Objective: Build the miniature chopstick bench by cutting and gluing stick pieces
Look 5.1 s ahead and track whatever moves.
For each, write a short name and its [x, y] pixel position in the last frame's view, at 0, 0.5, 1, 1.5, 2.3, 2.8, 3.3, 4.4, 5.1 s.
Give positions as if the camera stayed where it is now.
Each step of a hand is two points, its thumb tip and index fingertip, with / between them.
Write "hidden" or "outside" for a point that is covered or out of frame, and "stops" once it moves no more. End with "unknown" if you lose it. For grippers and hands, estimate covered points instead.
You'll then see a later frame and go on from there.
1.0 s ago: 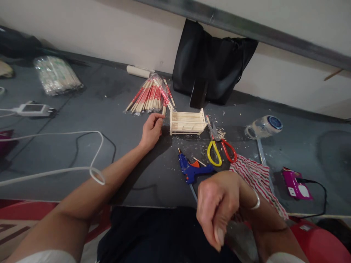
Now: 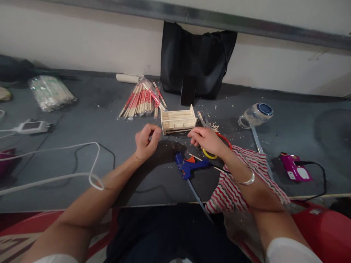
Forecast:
left hand: [159, 129]/[158, 134] [176, 144]/[178, 144] [176, 149]/[184, 144] [171, 138]/[165, 146] [176, 145]/[182, 137] [163, 129]/[163, 136] [159, 124]/[158, 135] [165, 130]/[166, 134] [159, 126]/[159, 131]
right hand: [188, 136]/[188, 139] [173, 149]/[170, 148] [178, 144]/[179, 146] [183, 140]/[181, 143] [176, 148]/[169, 146] [195, 127]/[190, 129] [191, 127]/[187, 124] [192, 127]/[188, 130] [184, 135]/[181, 137]

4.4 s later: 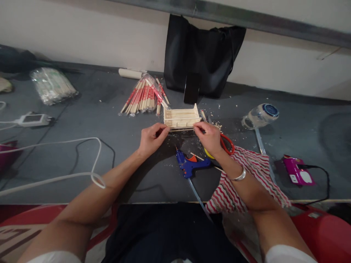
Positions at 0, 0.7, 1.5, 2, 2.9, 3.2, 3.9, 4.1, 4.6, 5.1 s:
scissors with red and yellow handles: [224, 140] [224, 140] [224, 140] [224, 140] [224, 140] [224, 140] [224, 140] [214, 139] [215, 136] [231, 129]
left hand: [168, 128]/[168, 132] [161, 124]/[162, 128] [156, 119]/[155, 123] [154, 118]/[153, 122] [157, 119]/[156, 123] [158, 120]/[158, 125] [156, 118]/[155, 122] stops
right hand: [195, 126]/[190, 129] [186, 133]/[183, 136] [178, 193]/[182, 196] [236, 238]/[214, 218] [211, 133]/[207, 134] [206, 138]/[202, 140] [203, 142]/[205, 146] [213, 137]/[215, 134] [215, 144]/[217, 132] [227, 134]/[230, 126]

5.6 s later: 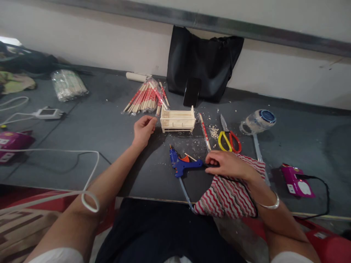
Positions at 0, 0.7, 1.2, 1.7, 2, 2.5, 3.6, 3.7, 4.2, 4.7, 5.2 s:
blue hot glue gun: [181, 164] [186, 159] stops
bare wooden chopstick: [199, 162] [204, 155] [210, 144] [197, 113] [195, 115] [189, 116] [187, 112] stops
left hand: [156, 119]/[155, 122] [156, 119]/[155, 122] [164, 127]/[164, 131] [177, 132]/[180, 126] [180, 130]/[182, 123] [183, 127]/[185, 122] [184, 125]/[186, 123] stops
right hand: [207, 169]/[209, 167] [203, 157]/[200, 153] [212, 143]/[208, 143] [193, 108]/[194, 115] [192, 111]/[191, 116] [185, 112]/[187, 118] [182, 110]/[184, 113] stops

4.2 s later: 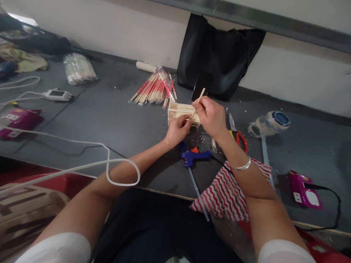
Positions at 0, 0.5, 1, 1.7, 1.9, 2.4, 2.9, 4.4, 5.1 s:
bare wooden chopstick: [198, 104] [197, 104] [199, 104] [200, 105] [200, 105] [201, 103] [201, 103] [203, 106] [205, 113]
left hand: [191, 120]/[194, 119] [191, 119]/[194, 118] [191, 120]/[193, 119] [189, 119]/[192, 123] [189, 118]/[189, 125] [188, 117]/[186, 128] [188, 118]/[185, 127] [197, 128]/[197, 132] [193, 132]/[189, 136]
right hand: [192, 102]/[193, 108] [192, 103]/[192, 108] [194, 101]/[194, 107] [195, 101]/[195, 108] [196, 101]/[195, 108] [197, 100]/[195, 107] [197, 100]/[195, 106] [200, 95]/[198, 107] [209, 105]/[208, 112]

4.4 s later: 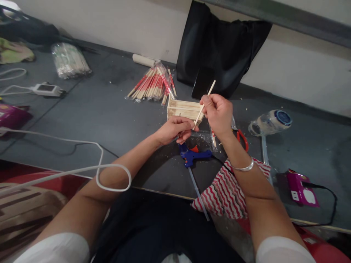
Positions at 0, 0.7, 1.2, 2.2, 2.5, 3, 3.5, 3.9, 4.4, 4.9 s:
scissors with red and yellow handles: [236, 134] [235, 133] [234, 133] [216, 150] [213, 150] [211, 149] [208, 149] [208, 149] [206, 150] [207, 153]
bare wooden chopstick: [204, 104] [207, 112] [202, 117] [205, 112] [204, 115] [203, 114] [210, 119] [211, 119] [213, 122] [214, 124]
left hand: [198, 127]/[197, 132] [194, 131]/[190, 135] [189, 134]/[185, 136] [192, 132]/[187, 136] [195, 134]/[190, 138] [194, 132]/[189, 137] [192, 134]/[189, 141] [191, 133]/[189, 139] [189, 137]/[185, 143] [190, 139]/[185, 146]
right hand: [202, 92]/[199, 105] [211, 103]/[209, 110] [232, 139]/[235, 135] [205, 150]/[205, 145] [201, 150]/[201, 144] [200, 150]/[200, 145] [197, 150]/[197, 146] [197, 150]/[196, 145] [194, 150]/[195, 148] [202, 155]/[195, 149]

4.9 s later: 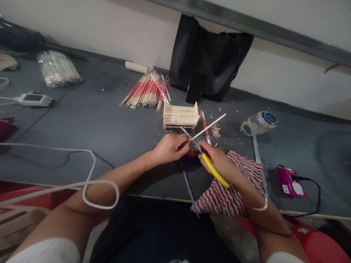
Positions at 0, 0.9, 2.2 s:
scissors with red and yellow handles: [204, 155] [210, 169] [219, 141]
bare wooden chopstick: [208, 127] [216, 139] [115, 57]
left hand: [187, 142]/[182, 150] [194, 154]/[193, 161] [186, 131]/[182, 136]
right hand: [199, 158]/[192, 152] [204, 170]/[195, 161] [211, 141]/[210, 135]

